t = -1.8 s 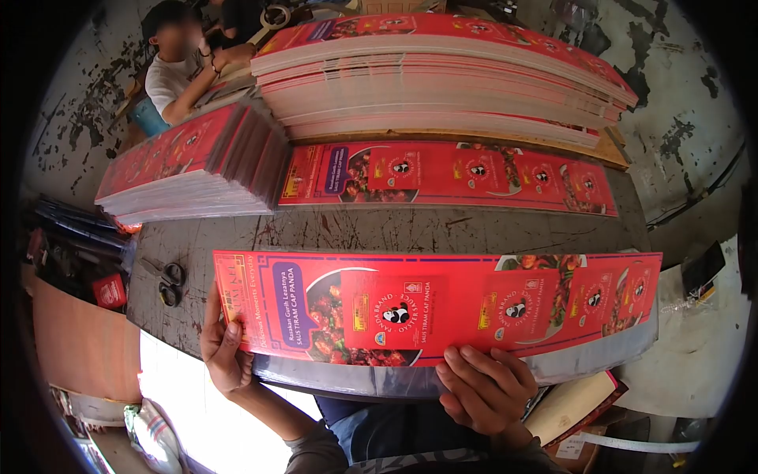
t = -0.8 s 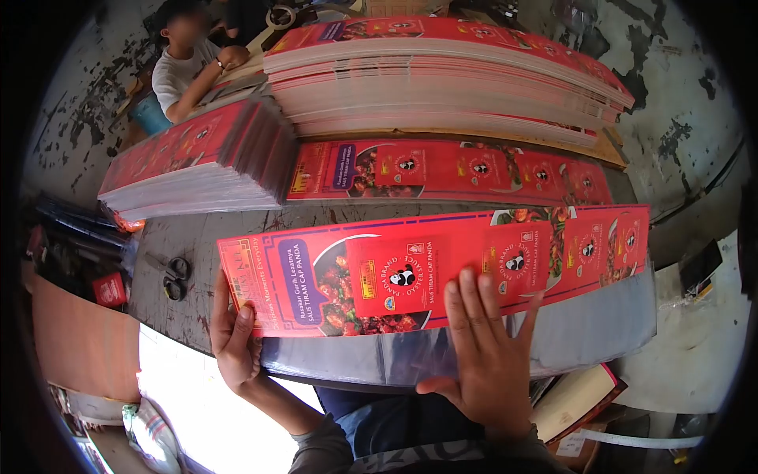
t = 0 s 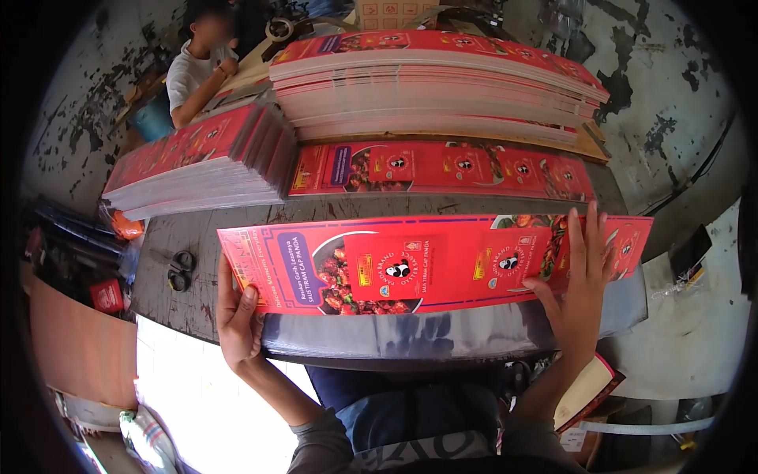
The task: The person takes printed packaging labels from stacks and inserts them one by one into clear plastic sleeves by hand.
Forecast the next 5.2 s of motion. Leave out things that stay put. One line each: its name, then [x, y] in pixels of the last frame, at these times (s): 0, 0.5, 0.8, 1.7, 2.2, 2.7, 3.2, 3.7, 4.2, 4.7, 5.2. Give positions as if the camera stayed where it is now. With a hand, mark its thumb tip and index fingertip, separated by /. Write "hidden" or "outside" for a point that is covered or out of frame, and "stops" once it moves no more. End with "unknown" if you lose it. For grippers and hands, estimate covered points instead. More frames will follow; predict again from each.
long red printed packaging label: [459, 262] [494, 202] [465, 195] [275, 203] [440, 216] [449, 228] stops
clear plastic sleeve: [441, 329] [441, 329] [441, 329] [432, 313] [419, 308] [406, 313] stops
left hand: [252, 285]/[227, 244] [281, 273]/[270, 233] [284, 272]/[281, 246] [266, 290]/[258, 285] [249, 256]/[249, 244] [251, 258]/[253, 233] [248, 259]/[246, 237] [246, 258]/[241, 238] [246, 259]/[239, 239] [245, 259]/[236, 246] [245, 262]/[230, 251]
right hand: [524, 277]/[574, 211] [567, 236]/[608, 218] [549, 201]/[582, 180] [376, 179]/[410, 169] [529, 206]/[545, 199] [529, 222]/[544, 203] stops

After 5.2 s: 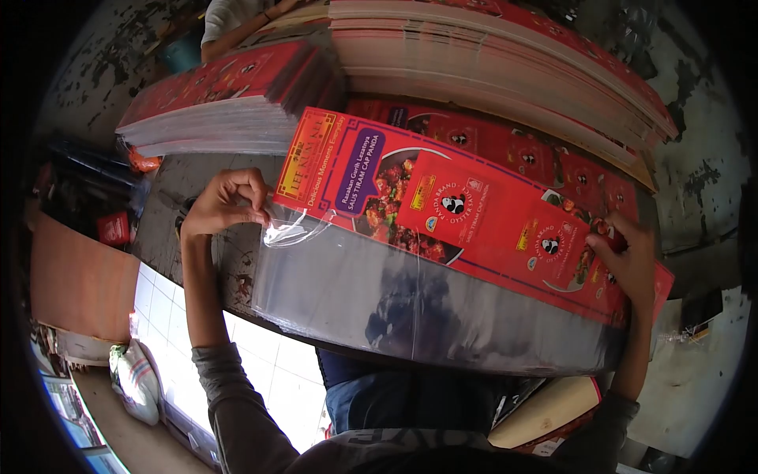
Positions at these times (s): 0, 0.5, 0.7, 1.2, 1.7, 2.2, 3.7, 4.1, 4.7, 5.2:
long red printed packaging label: [503, 226] [506, 235] [500, 245] [483, 279] [482, 278] [481, 284] [476, 288] stops
clear plastic sleeve: [442, 306] [441, 310] [440, 315] [441, 299] [441, 298] [440, 300] [465, 294] stops
left hand: [267, 221]/[251, 206] [270, 213]/[260, 195] [271, 214]/[262, 194] [271, 214]/[266, 187] [269, 218]/[269, 224] [269, 216]/[270, 221] [296, 222]/[302, 189] [310, 245]/[318, 205] [300, 235]/[308, 206] [302, 234]/[309, 209]
right hand: [587, 242]/[605, 229] [589, 250]/[607, 233] [583, 255]/[602, 236] [575, 280]/[582, 250] [571, 276]/[584, 246] [572, 286]/[576, 246] [637, 257]/[634, 225] [601, 318]/[618, 274] [635, 296]/[649, 274] [638, 297]/[649, 282]

